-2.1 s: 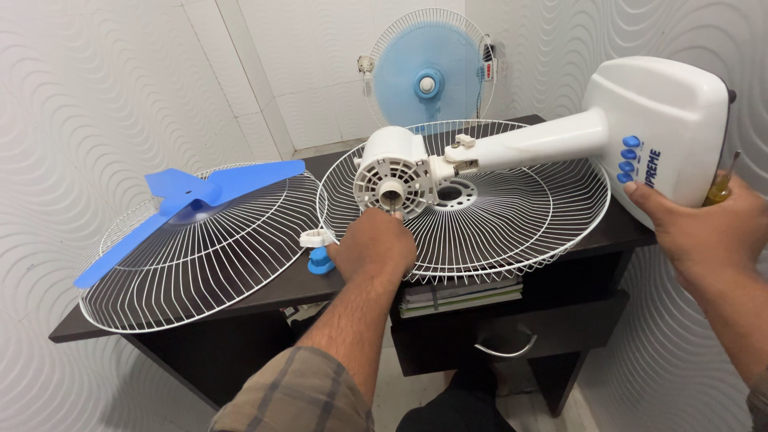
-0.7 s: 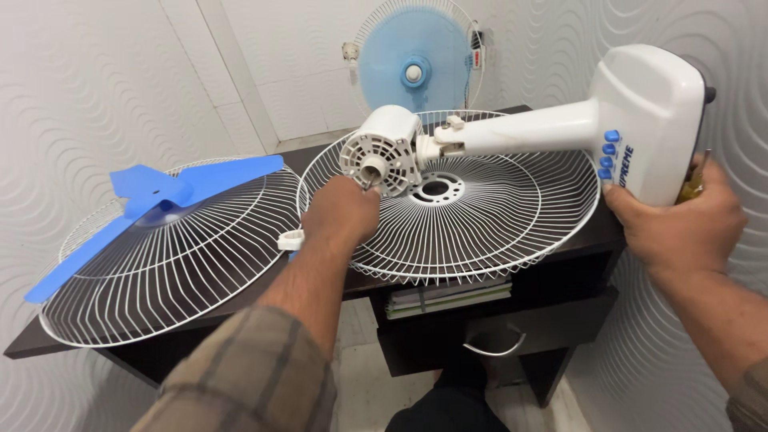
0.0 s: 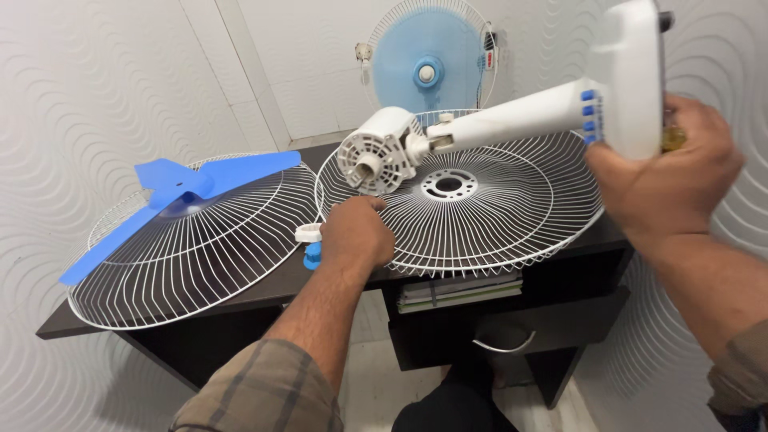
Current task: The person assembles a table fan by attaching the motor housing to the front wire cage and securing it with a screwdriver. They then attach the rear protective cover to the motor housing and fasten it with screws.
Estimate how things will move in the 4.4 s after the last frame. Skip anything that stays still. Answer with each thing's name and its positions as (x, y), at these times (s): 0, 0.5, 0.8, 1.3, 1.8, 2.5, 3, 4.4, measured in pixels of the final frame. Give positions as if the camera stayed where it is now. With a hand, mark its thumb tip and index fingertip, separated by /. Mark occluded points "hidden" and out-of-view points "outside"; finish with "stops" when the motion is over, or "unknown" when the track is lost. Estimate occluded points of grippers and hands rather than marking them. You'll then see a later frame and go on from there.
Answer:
white table fan body with black base plate: (546, 113) (515, 114) (517, 115) (511, 113) (492, 119) (488, 123) (487, 124) (471, 121)
white wire fan guard with centre mounting ring: (456, 190) (443, 183) (448, 178) (445, 174) (435, 167) (432, 163) (407, 170) (382, 169)
yellow-handled screwdriver: (672, 138) (624, 151) (609, 160) (601, 168) (544, 184) (545, 200) (508, 195) (478, 234)
left hand: (375, 238)/(386, 204) (380, 234)/(390, 202) (386, 205)/(380, 188) (425, 229)/(381, 196) (480, 225)/(448, 195) (501, 258)/(464, 226) (476, 221)/(457, 208) (431, 184)/(423, 189)
right hand: (599, 142)/(644, 117) (560, 158)/(613, 133) (549, 171)/(618, 141) (533, 178)/(600, 167) (496, 185)/(544, 189) (509, 190)/(519, 179) (470, 203)/(491, 197) (465, 239)/(465, 252)

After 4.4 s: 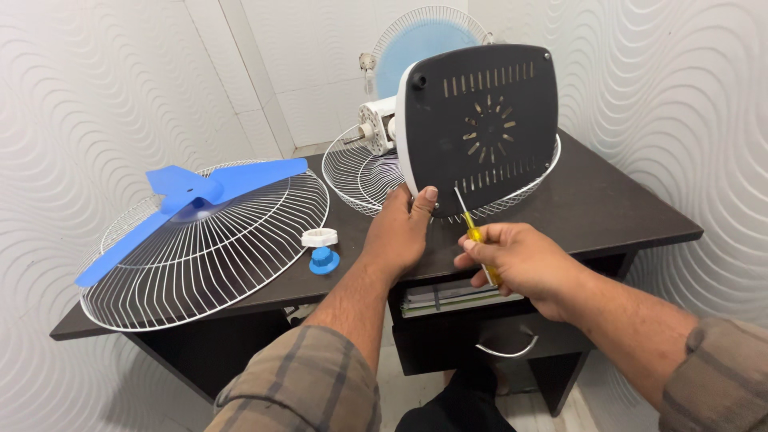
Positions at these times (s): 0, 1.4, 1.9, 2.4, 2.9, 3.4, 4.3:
left hand: (430, 187)/(421, 192) (425, 199)/(422, 202) (427, 204)/(424, 204) stops
right hand: (463, 241)/(463, 254) (475, 229)/(443, 240) (485, 224)/(451, 229) (482, 222)/(456, 229) (483, 219)/(458, 227) (477, 226)/(470, 229) (471, 210)/(476, 228)

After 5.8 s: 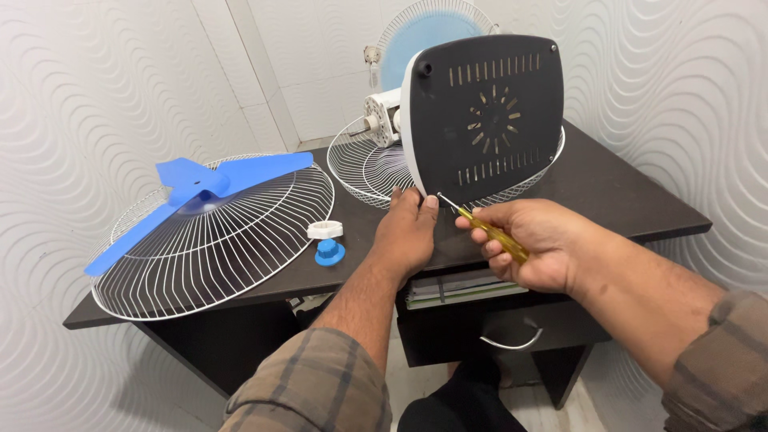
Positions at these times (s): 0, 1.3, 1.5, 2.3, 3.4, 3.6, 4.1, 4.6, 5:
yellow-handled screwdriver: (485, 227) (463, 207) (482, 224) (485, 226) (488, 221) (469, 212) (487, 226) stops

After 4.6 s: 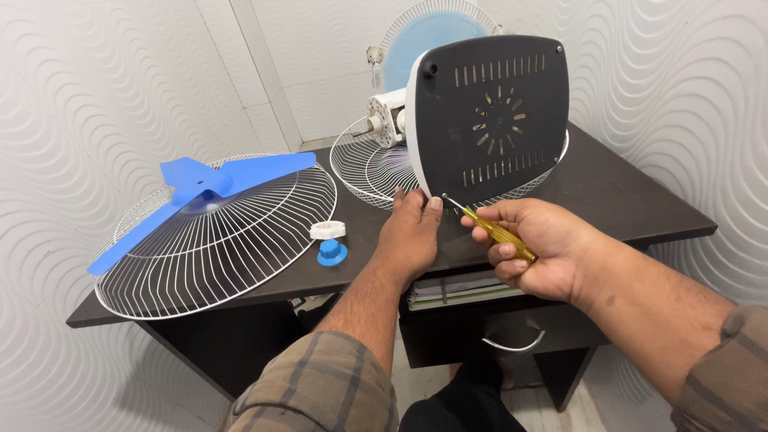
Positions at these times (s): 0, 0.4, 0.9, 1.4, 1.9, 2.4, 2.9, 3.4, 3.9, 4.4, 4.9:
yellow-handled screwdriver: (491, 228) (491, 227) (478, 215) (489, 226) (488, 234) (491, 222) (480, 191) (476, 182) stops
left hand: (435, 201)/(433, 197) (437, 203)/(435, 196) (437, 203)/(437, 197) (437, 204)/(436, 198) (437, 204)/(435, 197) (436, 203)/(436, 197) (437, 203)/(434, 199) (438, 205)/(435, 198) (437, 206)/(433, 194) (436, 203)/(430, 190) (434, 184)/(433, 191)
right hand: (486, 212)/(474, 223) (479, 211)/(474, 221) (472, 224)/(471, 218) (482, 208)/(469, 230) (473, 213)/(465, 236) (461, 228)/(473, 234) (446, 197)/(454, 213) (445, 196)/(452, 206) (445, 194)/(450, 204) stops

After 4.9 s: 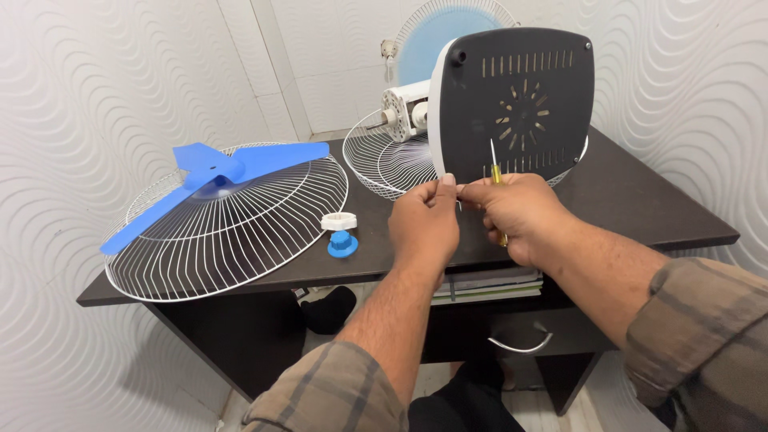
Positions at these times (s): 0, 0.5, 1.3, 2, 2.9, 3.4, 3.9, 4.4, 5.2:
yellow-handled screwdriver: (497, 178) (498, 177) (500, 175) (496, 166) (498, 171) (502, 168) (498, 175) (491, 189) (491, 223)
left hand: (451, 179)/(449, 188) (455, 175)/(450, 179) (440, 140)/(444, 154) (459, 167)/(451, 171) (455, 175)/(457, 189) (457, 178)/(462, 193) (452, 175)/(461, 193) (460, 191)/(468, 212) (403, 234)/(404, 228)
right hand: (459, 189)/(468, 197) (463, 192)/(468, 197) (465, 187)/(475, 196) (465, 193)/(480, 201) (465, 181)/(473, 198) (467, 179)/(470, 194) (467, 185)/(469, 197) (467, 212)/(475, 218) (472, 244)/(490, 249)

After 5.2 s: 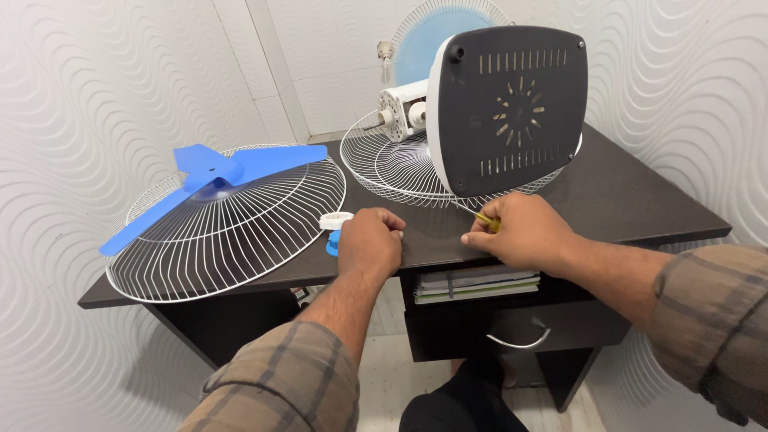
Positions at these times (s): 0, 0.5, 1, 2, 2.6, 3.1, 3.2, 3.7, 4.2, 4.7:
white table fan body with black base plate: (497, 110) (497, 110) (497, 110) (491, 118) (465, 125) (460, 122) stops
white wire fan guard with centre mounting ring: (408, 154) (408, 154) (408, 154) (408, 154) (474, 209) (575, 141) (573, 142) (569, 142) (579, 143) (576, 141)
yellow-handled screwdriver: (486, 221) (495, 220) (581, 139) (574, 158) (560, 170) (549, 172) (546, 172) (560, 180) (562, 176) (586, 176)
left hand: (400, 233)/(400, 227) (397, 236)/(398, 227) (421, 171)/(388, 166) (439, 179)/(414, 129) (387, 173)/(377, 140) (381, 163)/(374, 139) (381, 162)/(373, 138) (382, 169)/(376, 152) (396, 177)/(390, 169) (408, 183)/(384, 180)
right hand: (467, 241)/(485, 247) (476, 240)/(495, 249) (559, 128)/(562, 158) (546, 158)/(555, 168) (522, 176)/(547, 203) (512, 181)/(530, 204) (512, 183)/(535, 204) (523, 179)/(525, 188) (534, 171)/(537, 196) (561, 165)/(570, 196)

